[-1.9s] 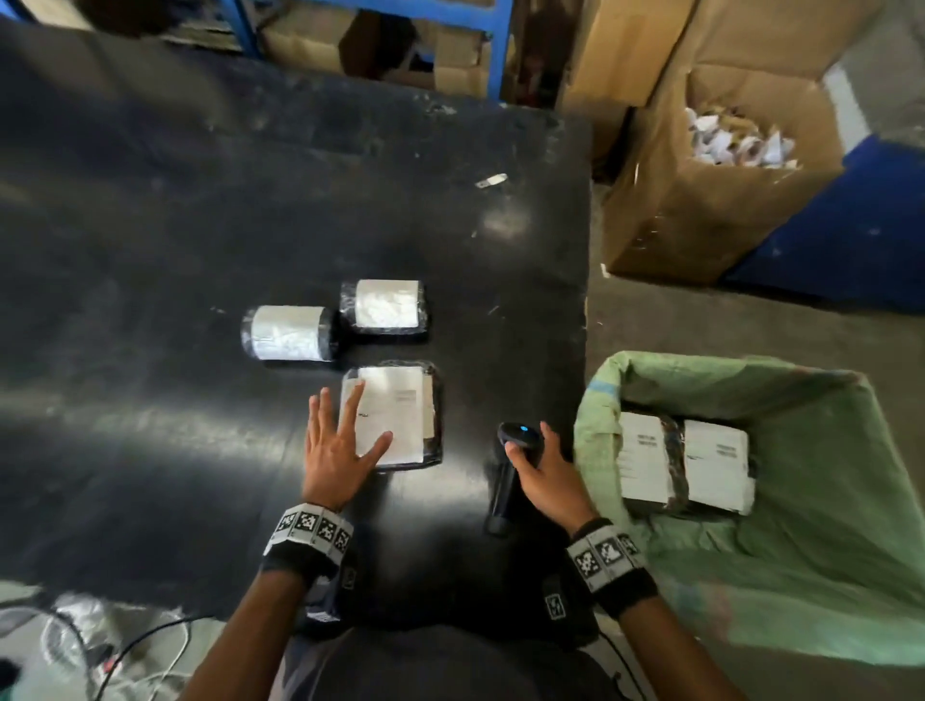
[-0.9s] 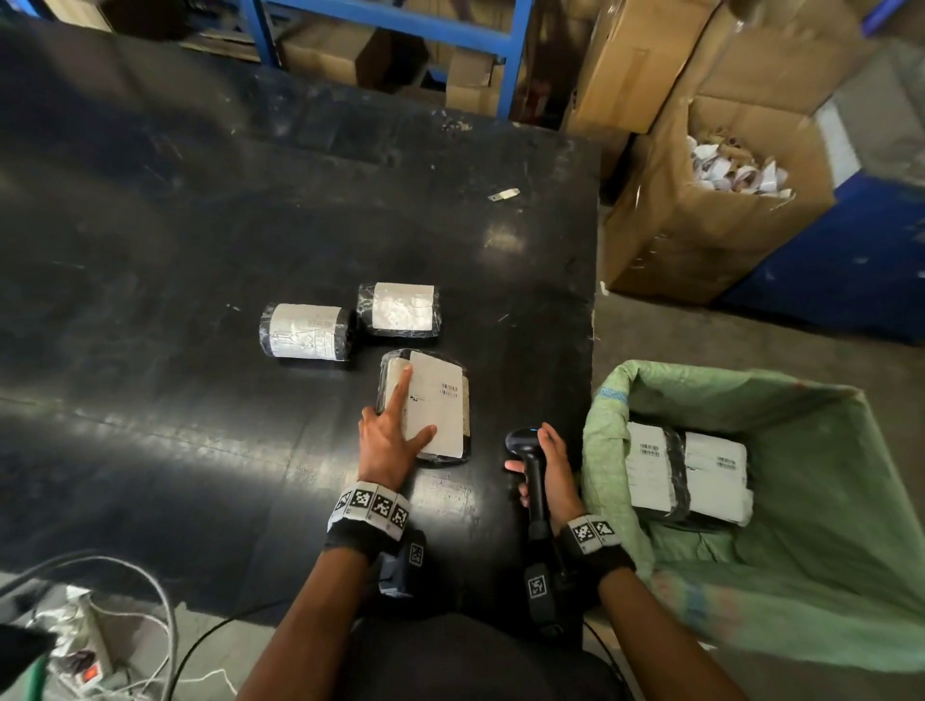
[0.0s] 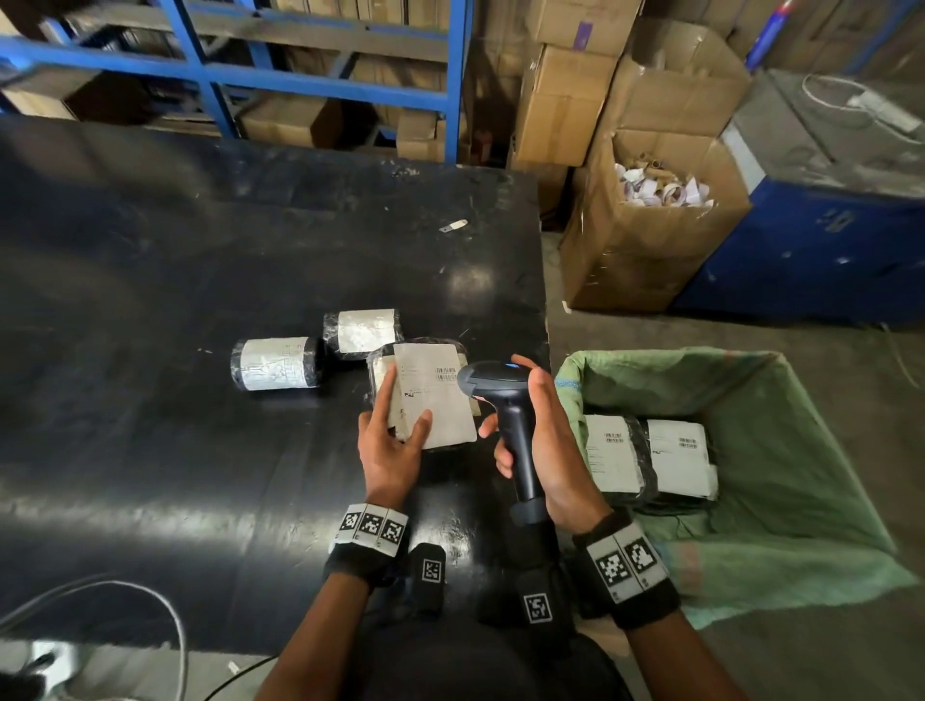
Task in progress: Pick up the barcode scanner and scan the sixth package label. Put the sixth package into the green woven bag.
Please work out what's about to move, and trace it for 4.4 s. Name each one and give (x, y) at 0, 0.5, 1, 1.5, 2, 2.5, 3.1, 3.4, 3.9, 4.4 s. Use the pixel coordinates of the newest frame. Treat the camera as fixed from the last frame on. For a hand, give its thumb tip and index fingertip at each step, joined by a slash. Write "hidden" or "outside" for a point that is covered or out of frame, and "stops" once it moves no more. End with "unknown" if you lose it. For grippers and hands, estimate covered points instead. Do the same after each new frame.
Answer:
flat black-wrapped package with white label: (423, 393) (371, 412) (365, 418) (447, 400) (605, 397) (707, 432) (683, 444) (684, 446) (691, 455) (691, 455)
black handheld barcode scanner: (513, 422) (495, 485) (477, 476) stops
left hand: (426, 411)/(387, 370) (374, 423)/(328, 385) (367, 433)/(322, 390) (436, 417)/(411, 369) (571, 398)/(566, 359) (602, 449)/(590, 398) (598, 451)/(586, 404) (599, 450)/(585, 404) (409, 383)/(400, 370) (265, 402)/(238, 342)
right hand: (533, 375)/(508, 359) (486, 438)/(488, 442) (486, 433)/(502, 426) (470, 410)/(487, 366) (633, 417)/(653, 377) (727, 429)/(729, 402) (707, 451)/(716, 419) (705, 447)/(710, 423) (543, 377)/(556, 348) (464, 443)/(504, 414)

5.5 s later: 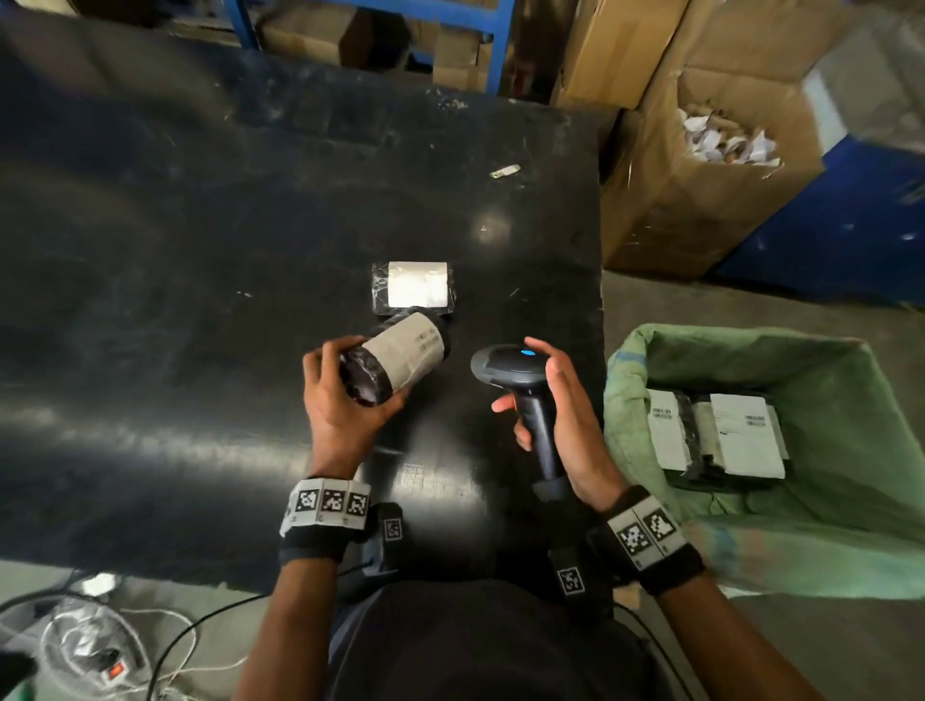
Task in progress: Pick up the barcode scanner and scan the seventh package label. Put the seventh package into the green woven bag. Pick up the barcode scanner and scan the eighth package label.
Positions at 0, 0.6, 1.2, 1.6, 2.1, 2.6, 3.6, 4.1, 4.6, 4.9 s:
cylindrical black-wrapped package with white label: (395, 356) (432, 375) (423, 378) (484, 388) (636, 420) (711, 400) (676, 395) stops
cylindrical black-wrapped package with white label: (413, 286) (413, 286) (413, 286) (413, 286) (413, 286) (413, 286) (413, 286) (413, 286) (416, 294) (426, 312)
black handheld barcode scanner: (530, 408) (575, 418) (519, 439) (516, 446) (516, 446) (516, 446) (516, 446) (516, 446) (523, 437) (543, 434)
left hand: (404, 397)/(362, 349) (440, 421)/(404, 366) (433, 421)/(397, 363) (488, 427)/(459, 359) (611, 444)/(609, 375) (658, 416)/(648, 364) (520, 342)/(505, 319) (406, 297)/(378, 248) (416, 315)/(400, 265) (435, 346)/(396, 303)
right hand: (548, 360)/(525, 343) (606, 377)/(572, 353) (534, 399)/(544, 398) (555, 409)/(574, 365) (668, 466)/(676, 382) (736, 434)/(733, 380) (624, 393)/(625, 366) (532, 414)/(558, 398) (537, 399)/(544, 392) (559, 393)/(549, 383)

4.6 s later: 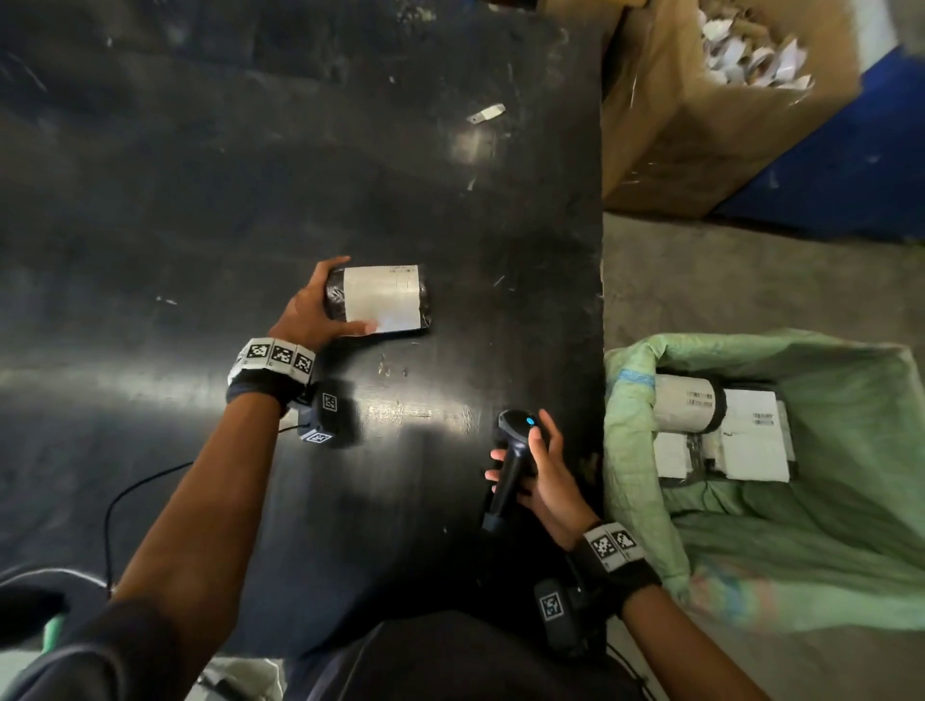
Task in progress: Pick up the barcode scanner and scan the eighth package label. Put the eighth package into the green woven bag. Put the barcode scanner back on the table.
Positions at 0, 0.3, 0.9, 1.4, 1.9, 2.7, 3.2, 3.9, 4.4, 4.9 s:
cylindrical black-wrapped package with white label: (380, 299) (393, 323) (462, 405) (477, 440) (434, 453) (615, 512) (782, 501) (759, 402) (770, 402) (770, 402)
black handheld barcode scanner: (512, 463) (535, 463) (624, 492) (643, 533) (521, 478) (521, 464) stops
left hand: (380, 330)/(356, 264) (406, 370)/(355, 314) (467, 450)/(423, 400) (483, 485)/(440, 429) (446, 501)/(396, 448) (581, 557)/(568, 464) (734, 514)/(710, 432) (669, 457)/(658, 392) (575, 415)/(549, 361) (389, 432)/(374, 388)
right hand: (529, 429)/(536, 412) (554, 424)/(541, 405) (667, 456)/(618, 412) (681, 492)/(626, 449) (542, 438)/(549, 428) (636, 585)/(651, 462) (804, 561)/(808, 469) (782, 439)/(784, 381) (731, 412)/(756, 374) (525, 441)/(558, 413)

